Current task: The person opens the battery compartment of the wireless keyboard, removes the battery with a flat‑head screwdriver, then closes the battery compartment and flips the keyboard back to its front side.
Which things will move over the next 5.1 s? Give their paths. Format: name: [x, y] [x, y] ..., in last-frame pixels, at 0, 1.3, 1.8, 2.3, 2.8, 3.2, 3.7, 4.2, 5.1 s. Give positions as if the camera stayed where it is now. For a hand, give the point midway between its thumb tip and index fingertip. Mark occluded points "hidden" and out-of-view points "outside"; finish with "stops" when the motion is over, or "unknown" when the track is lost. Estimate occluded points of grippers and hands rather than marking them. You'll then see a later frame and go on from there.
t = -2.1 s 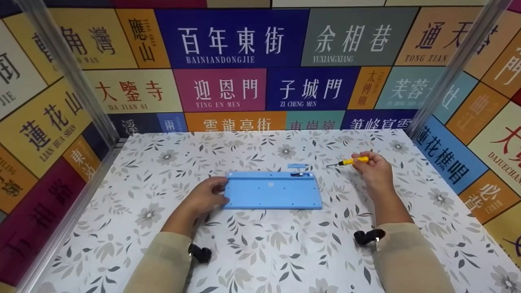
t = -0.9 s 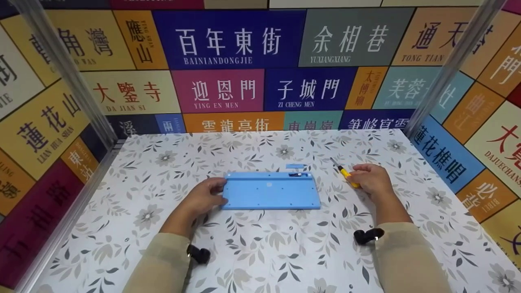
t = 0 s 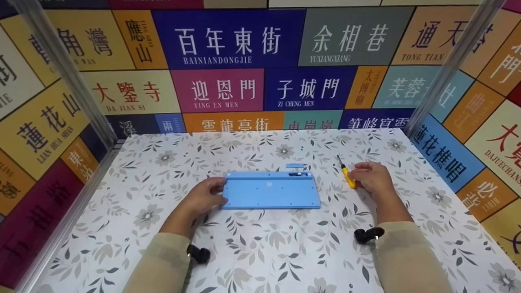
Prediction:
small black and silver battery: [296, 174] [296, 174] [296, 174] [296, 174] [295, 174] [295, 174] [297, 172] [293, 165] [261, 160]
right hand: [356, 166] [319, 159] [309, 160] [306, 166] [305, 168] [306, 166] [309, 163] [303, 158] [272, 153]

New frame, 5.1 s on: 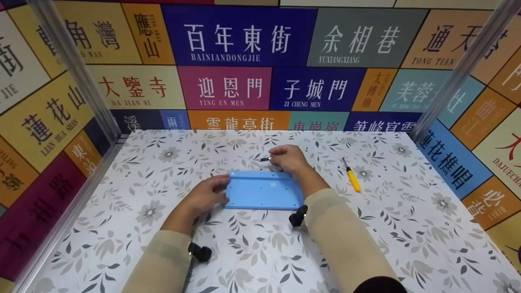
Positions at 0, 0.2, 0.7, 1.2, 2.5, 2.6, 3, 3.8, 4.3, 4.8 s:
right hand: [277, 153] [275, 155] [274, 157] [274, 157] [291, 150] [294, 149] [306, 150] [311, 158] stops

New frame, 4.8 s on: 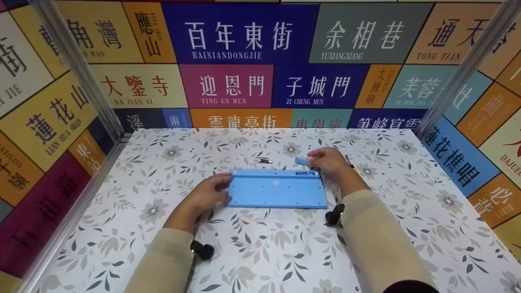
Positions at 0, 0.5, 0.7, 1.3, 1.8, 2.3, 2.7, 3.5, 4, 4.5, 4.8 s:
small blue battery cover: [303, 161] [307, 159] [307, 160] [305, 170] stops

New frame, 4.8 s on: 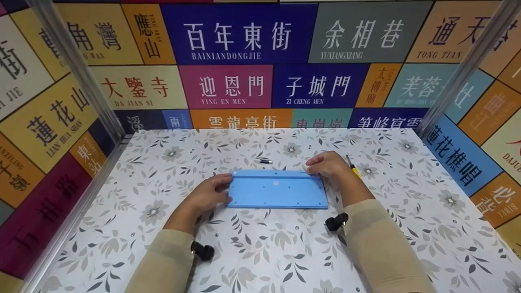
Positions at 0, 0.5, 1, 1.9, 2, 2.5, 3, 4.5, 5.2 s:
blue wireless keyboard: [278, 189] [278, 189] [278, 189] [278, 189] [278, 189] [276, 190] [273, 186] [272, 174] [274, 165]
left hand: [238, 184] [238, 183] [238, 184] [238, 183] [238, 183] [237, 182] [236, 173] [245, 145] [247, 138]
right hand: [313, 164] [310, 161] [284, 163] [258, 168] [257, 170] [258, 170] [258, 162] [249, 132] [271, 107]

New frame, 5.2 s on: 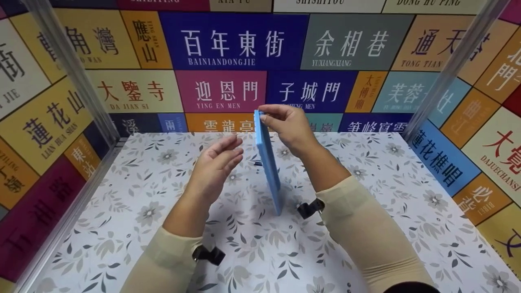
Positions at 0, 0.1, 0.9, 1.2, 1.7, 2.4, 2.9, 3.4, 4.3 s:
blue wireless keyboard: [269, 165] [271, 164] [291, 164] [293, 164] [297, 164] [308, 165] [301, 169] [291, 176] [279, 184]
left hand: [242, 139] [242, 143] [251, 163] [262, 173] [272, 182] [273, 184] [263, 181] [250, 179] [237, 172]
right hand: [265, 110] [270, 109] [300, 107] [304, 108] [314, 109] [333, 114] [338, 124] [337, 139] [331, 159]

